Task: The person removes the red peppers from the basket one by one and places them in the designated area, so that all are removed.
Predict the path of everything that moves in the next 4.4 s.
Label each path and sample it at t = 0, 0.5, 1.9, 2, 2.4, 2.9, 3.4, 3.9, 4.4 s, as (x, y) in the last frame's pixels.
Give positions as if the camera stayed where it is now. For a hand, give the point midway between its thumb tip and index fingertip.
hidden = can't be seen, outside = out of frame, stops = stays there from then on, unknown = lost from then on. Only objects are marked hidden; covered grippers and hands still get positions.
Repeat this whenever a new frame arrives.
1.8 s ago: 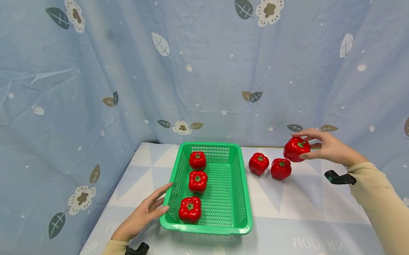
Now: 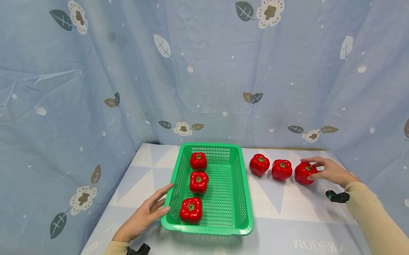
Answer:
right hand: (303, 170) (303, 169) (305, 166) (305, 164) (300, 156) (281, 144) (254, 136) (235, 134) (217, 140)

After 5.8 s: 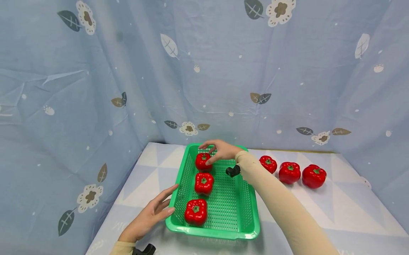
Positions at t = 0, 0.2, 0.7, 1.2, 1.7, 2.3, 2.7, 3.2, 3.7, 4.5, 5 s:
red bell pepper: (204, 162) (204, 162) (203, 162) (203, 162) (203, 163) (203, 159) (206, 154) (212, 149) (225, 146) (254, 146) (266, 157)
right hand: (201, 156) (199, 157) (198, 160) (198, 163) (198, 163) (197, 159) (202, 154) (207, 148) (220, 145) (248, 145) (261, 155)

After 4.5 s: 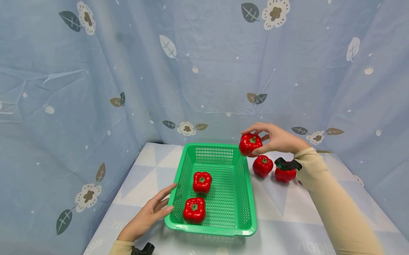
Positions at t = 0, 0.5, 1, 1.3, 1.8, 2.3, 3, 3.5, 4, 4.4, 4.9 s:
red bell pepper: (251, 145) (263, 155) (266, 170) (263, 175) (262, 180) (263, 182) stops
right hand: (245, 144) (258, 153) (262, 169) (259, 176) (257, 182) (256, 184) (257, 183) (257, 183) (259, 181) (262, 176) (248, 170)

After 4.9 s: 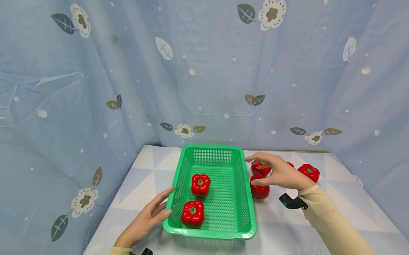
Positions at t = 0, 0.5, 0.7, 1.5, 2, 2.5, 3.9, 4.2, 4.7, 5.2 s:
red bell pepper: (201, 186) (201, 186) (201, 186) (201, 186) (201, 186) (201, 186) (201, 185) (201, 185) (201, 184) (206, 175)
right hand: (247, 172) (230, 170) (225, 168) (206, 168) (199, 171) (196, 178) (194, 185) (194, 184) (194, 183) (198, 174)

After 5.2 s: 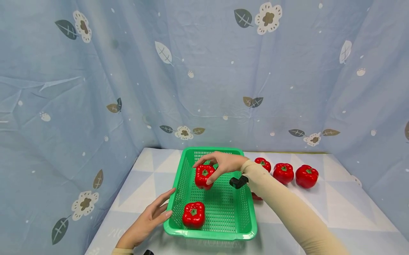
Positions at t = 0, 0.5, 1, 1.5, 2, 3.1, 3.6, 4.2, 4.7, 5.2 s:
red bell pepper: (205, 176) (217, 171) (230, 164) (248, 161) (270, 163) (286, 187) (286, 194) (287, 197) stops
right hand: (198, 175) (209, 169) (224, 163) (243, 157) (267, 158) (282, 183) (282, 188) stops

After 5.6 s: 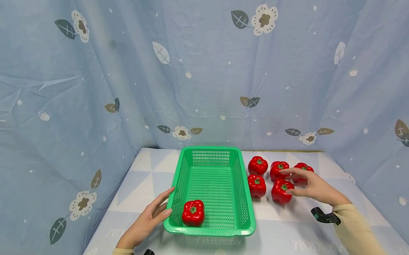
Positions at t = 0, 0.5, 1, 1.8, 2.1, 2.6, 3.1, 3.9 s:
right hand: (282, 182) (273, 171) (256, 165) (219, 172) (210, 177) (198, 191) (191, 200) (189, 210)

